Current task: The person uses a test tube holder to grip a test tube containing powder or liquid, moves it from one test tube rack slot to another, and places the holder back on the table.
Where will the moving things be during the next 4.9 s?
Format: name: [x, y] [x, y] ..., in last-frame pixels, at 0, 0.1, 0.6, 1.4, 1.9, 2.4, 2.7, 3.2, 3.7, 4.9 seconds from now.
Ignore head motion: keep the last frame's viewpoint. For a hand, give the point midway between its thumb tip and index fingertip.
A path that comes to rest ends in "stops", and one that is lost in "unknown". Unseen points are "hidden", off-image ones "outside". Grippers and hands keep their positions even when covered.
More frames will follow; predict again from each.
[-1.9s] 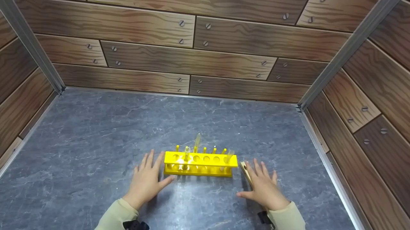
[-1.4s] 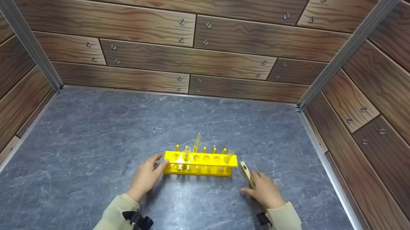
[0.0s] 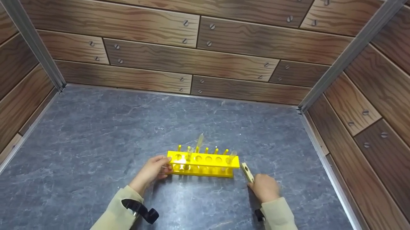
wooden test tube holder: [249, 175] [248, 175] [250, 174] [255, 172] [256, 173] [257, 169] [258, 166] [258, 162] [258, 160] [255, 156]
right hand: [256, 186] [256, 186] [259, 186] [262, 178] [263, 179] [265, 175] [265, 173] [266, 170] [266, 169] [263, 165]

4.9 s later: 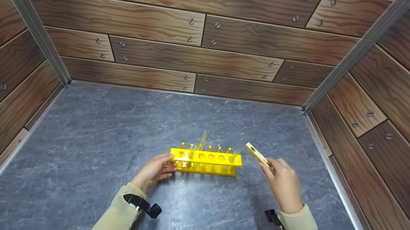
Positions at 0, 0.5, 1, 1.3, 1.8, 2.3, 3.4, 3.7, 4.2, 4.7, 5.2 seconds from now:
wooden test tube holder: [258, 155] [256, 155] [252, 154] [251, 155] [244, 154] [241, 153] [232, 153] [229, 153] [225, 151] [222, 151] [218, 152]
right hand: [266, 165] [264, 164] [259, 164] [259, 164] [253, 163] [250, 163] [241, 161] [239, 161] [235, 160] [232, 160] [228, 160]

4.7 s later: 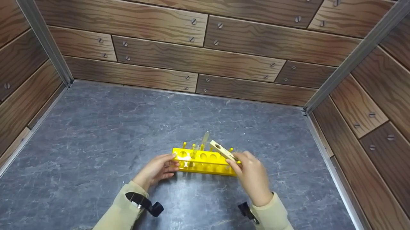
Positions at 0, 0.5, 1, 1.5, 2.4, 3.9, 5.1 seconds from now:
wooden test tube holder: [224, 151] [220, 152] [217, 152] [214, 152] [208, 150] [203, 150] [203, 151]
right hand: [234, 160] [230, 160] [227, 160] [225, 160] [218, 158] [214, 159] [214, 160]

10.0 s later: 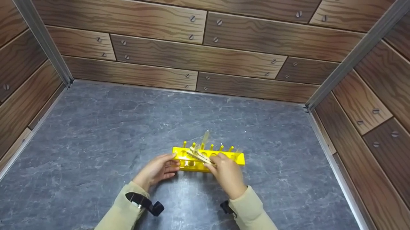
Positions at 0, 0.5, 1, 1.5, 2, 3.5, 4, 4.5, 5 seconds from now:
glass test tube with dark contents: [193, 155] [193, 155] [194, 154] [194, 153] [195, 151] [197, 147] stops

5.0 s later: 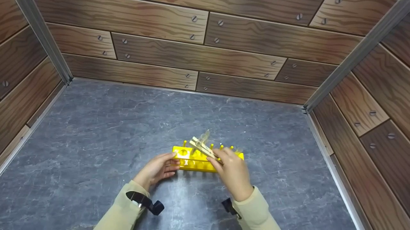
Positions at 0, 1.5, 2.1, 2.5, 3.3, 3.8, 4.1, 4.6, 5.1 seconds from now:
wooden test tube holder: [204, 148] [198, 150] [195, 151] [194, 151] [192, 152] [191, 153] stops
glass test tube with dark contents: [198, 144] [191, 147] [189, 147] [188, 148] [185, 149] [184, 151] stops
right hand: [215, 157] [209, 158] [207, 159] [205, 159] [203, 160] stops

